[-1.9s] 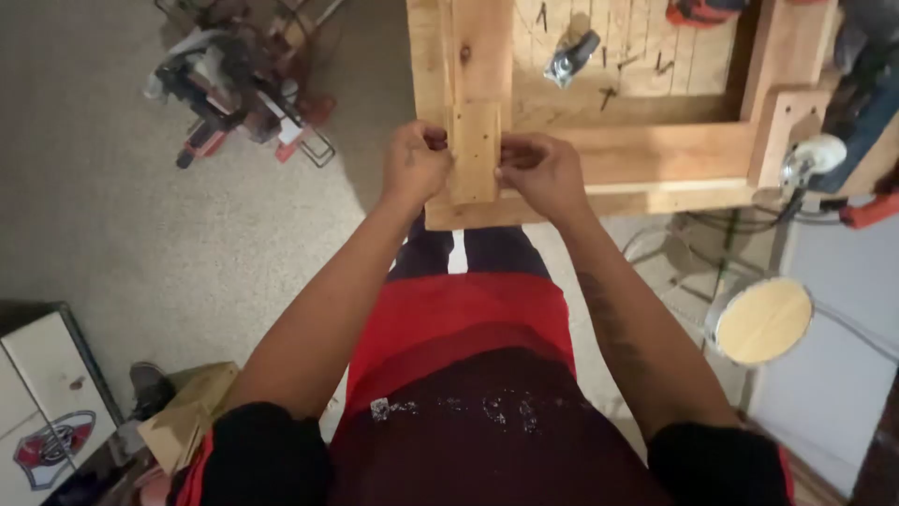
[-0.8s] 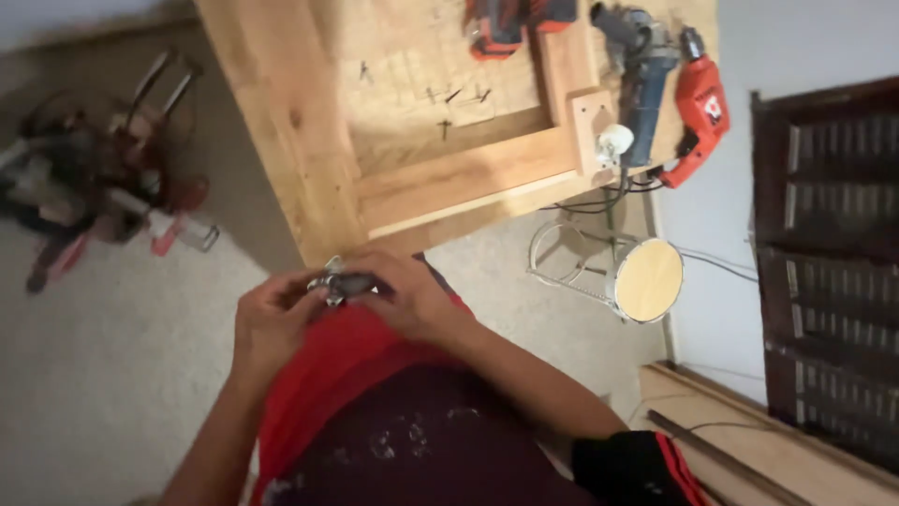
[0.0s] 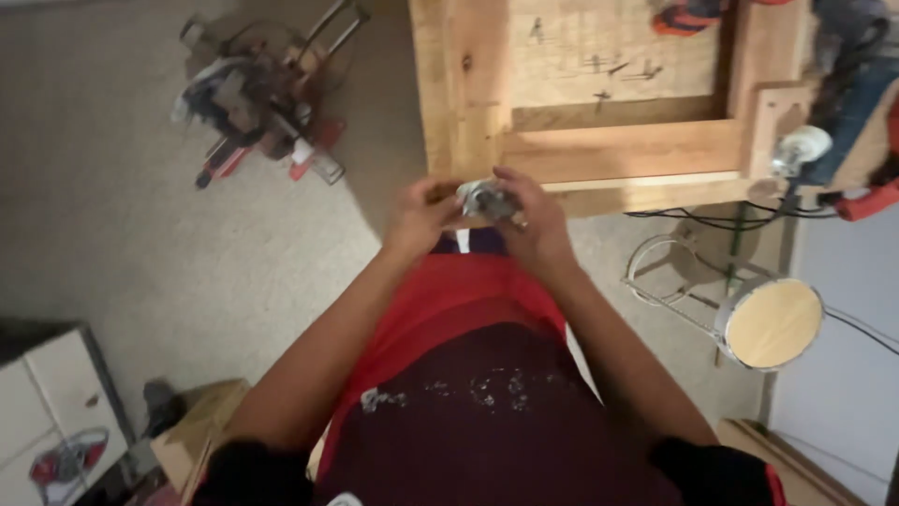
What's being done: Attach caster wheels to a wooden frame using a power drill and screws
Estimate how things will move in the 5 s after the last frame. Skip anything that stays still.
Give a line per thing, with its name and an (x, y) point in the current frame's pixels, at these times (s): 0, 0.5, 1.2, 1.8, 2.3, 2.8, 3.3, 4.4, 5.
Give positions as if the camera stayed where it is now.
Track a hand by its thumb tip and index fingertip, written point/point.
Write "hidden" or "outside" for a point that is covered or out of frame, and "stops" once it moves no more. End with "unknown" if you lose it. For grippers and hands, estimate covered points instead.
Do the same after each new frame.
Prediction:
dark gray swivel caster wheel: (486, 201) (489, 183) (485, 182) (486, 182) (485, 182) (489, 190) (486, 184) stops
left hand: (460, 198)/(457, 179) (463, 187)/(464, 167) (466, 201)/(464, 171) (468, 201)/(463, 186) (465, 193)/(463, 189) (465, 217)/(465, 194) (465, 206)/(461, 195) (465, 207)/(466, 201) (469, 198)/(465, 196)
right hand: (491, 215)/(498, 184) (499, 192)/(494, 164) (492, 192)/(492, 162) (486, 200)/(495, 155) (480, 197)/(487, 164) (486, 202)/(492, 166) (486, 194)/(494, 162) (484, 199)/(493, 157) (484, 197)/(486, 162)

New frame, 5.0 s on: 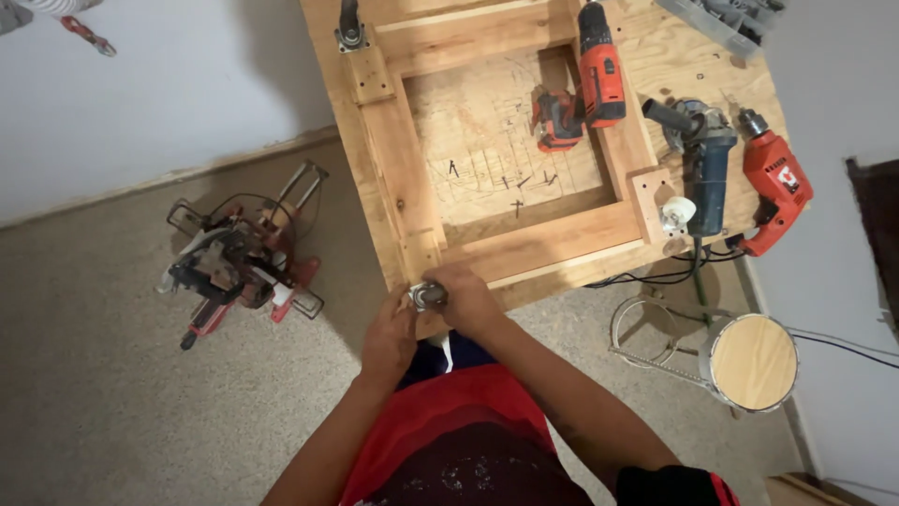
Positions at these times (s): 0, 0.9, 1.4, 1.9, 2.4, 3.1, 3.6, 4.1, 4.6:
left hand: (416, 312)/(414, 310) (418, 313)/(416, 303) (416, 314)/(415, 300) (424, 314)/(418, 298) (425, 313)/(417, 301) (419, 307)/(414, 294) (424, 309)/(411, 292) (420, 305)/(406, 287) (424, 310)/(416, 295)

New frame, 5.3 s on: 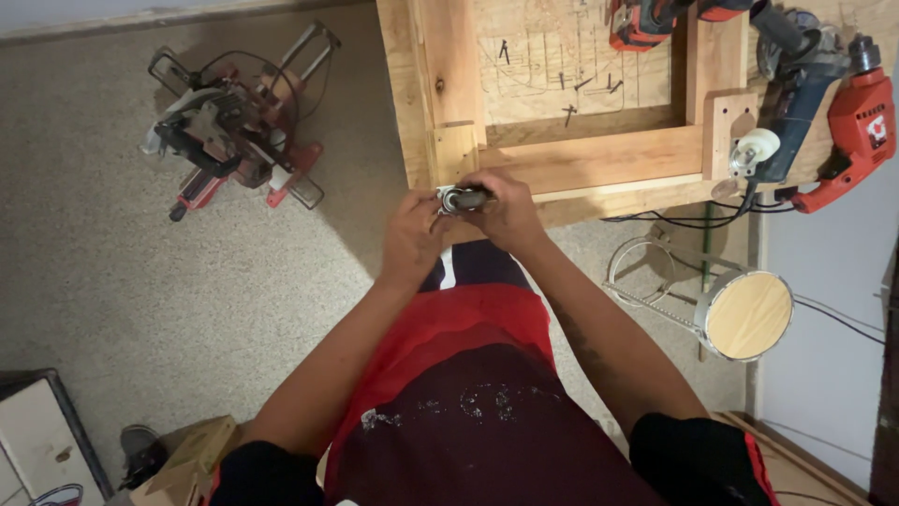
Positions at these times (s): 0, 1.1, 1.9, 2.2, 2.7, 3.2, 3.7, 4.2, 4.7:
left hand: (456, 216)/(448, 206) (457, 216)/(447, 197) (461, 218)/(429, 172) (456, 220)/(423, 167) (455, 221)/(425, 173) (449, 217)/(430, 171) (454, 218)/(430, 179) (452, 218)/(418, 172) (450, 217)/(416, 167)
right hand: (455, 214)/(459, 184) (474, 197)/(475, 168) (458, 218)/(462, 174) stops

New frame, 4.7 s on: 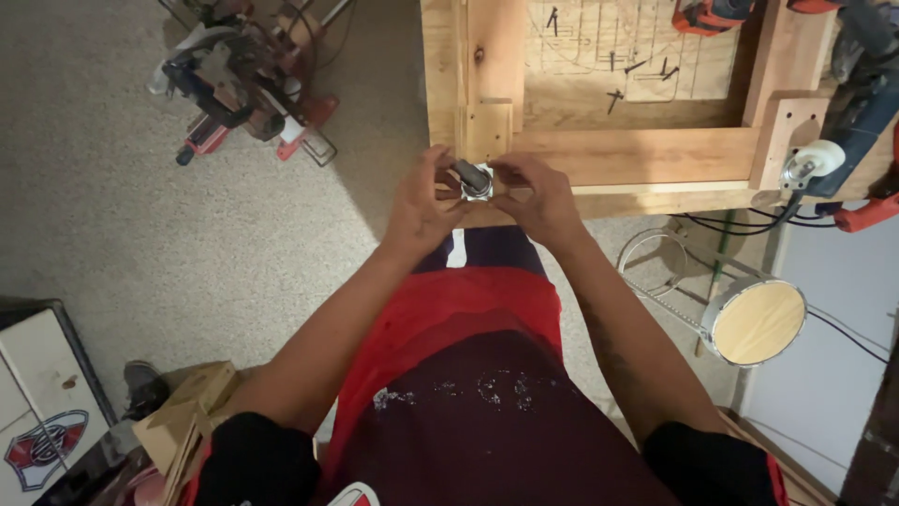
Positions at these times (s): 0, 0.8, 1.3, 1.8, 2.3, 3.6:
left hand: (473, 204)/(443, 146) (472, 205)/(449, 146) (473, 200)/(449, 142) (485, 196)/(455, 153) (487, 186)/(463, 178) (495, 177)/(455, 171)
right hand: (489, 203)/(493, 159) (487, 203)/(496, 159) (488, 200)/(496, 158) (491, 194)/(497, 160) (484, 198)/(480, 163) (537, 216)/(532, 184)

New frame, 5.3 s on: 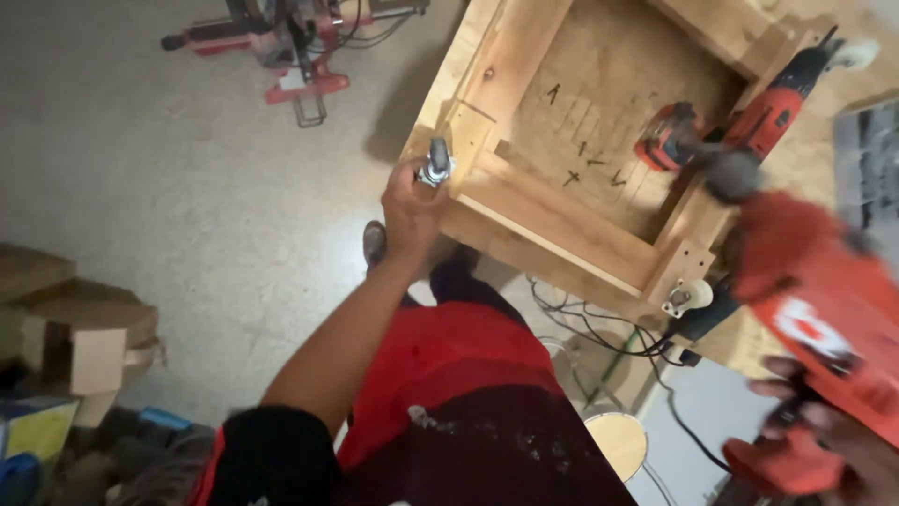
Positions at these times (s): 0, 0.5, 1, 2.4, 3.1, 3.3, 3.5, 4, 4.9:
orange corded drill: (815, 302) (619, 230) (572, 187) (535, 154) (538, 154) (536, 158) (528, 161) (530, 164) outside
right hand: (806, 407)/(795, 355) (618, 300)/(638, 216) (565, 240)/(568, 172) (557, 206)/(545, 139) (576, 197)/(537, 115) (576, 198)/(532, 120) (568, 199)/(532, 123) (569, 200)/(536, 126) (881, 388)/(863, 368)

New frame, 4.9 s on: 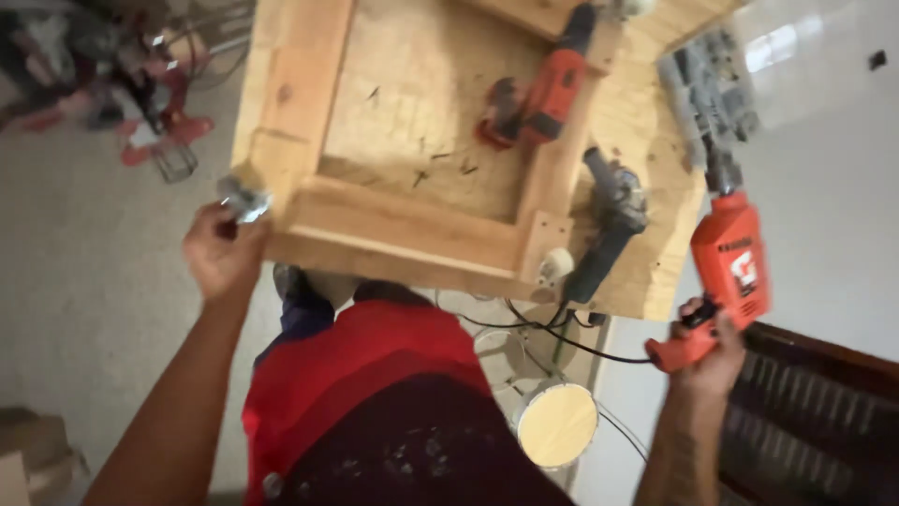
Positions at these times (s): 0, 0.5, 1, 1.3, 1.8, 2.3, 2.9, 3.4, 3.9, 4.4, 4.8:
orange corded drill: (730, 260) (662, 288) (654, 272) stops
orange and black cordless drill: (548, 91) (548, 91) (548, 91) (548, 91) (548, 91) (548, 91) (548, 91) (544, 94) (412, 175) (323, 180) (307, 178)
black screw: (420, 179) (420, 179) (420, 179) (417, 172) (412, 162) (259, 190) (264, 195) (266, 196) (266, 196) hidden hidden
right hand: (720, 317)/(707, 301) (652, 312)/(642, 306) (619, 300)/(630, 306) (439, 182)/(433, 183) (418, 169)/(416, 163) (271, 187)/(257, 184) (260, 198)/(261, 180) (492, 111)/(517, 102) (406, 217)/(419, 203) (352, 227)/(358, 213) (338, 229)/(345, 214)

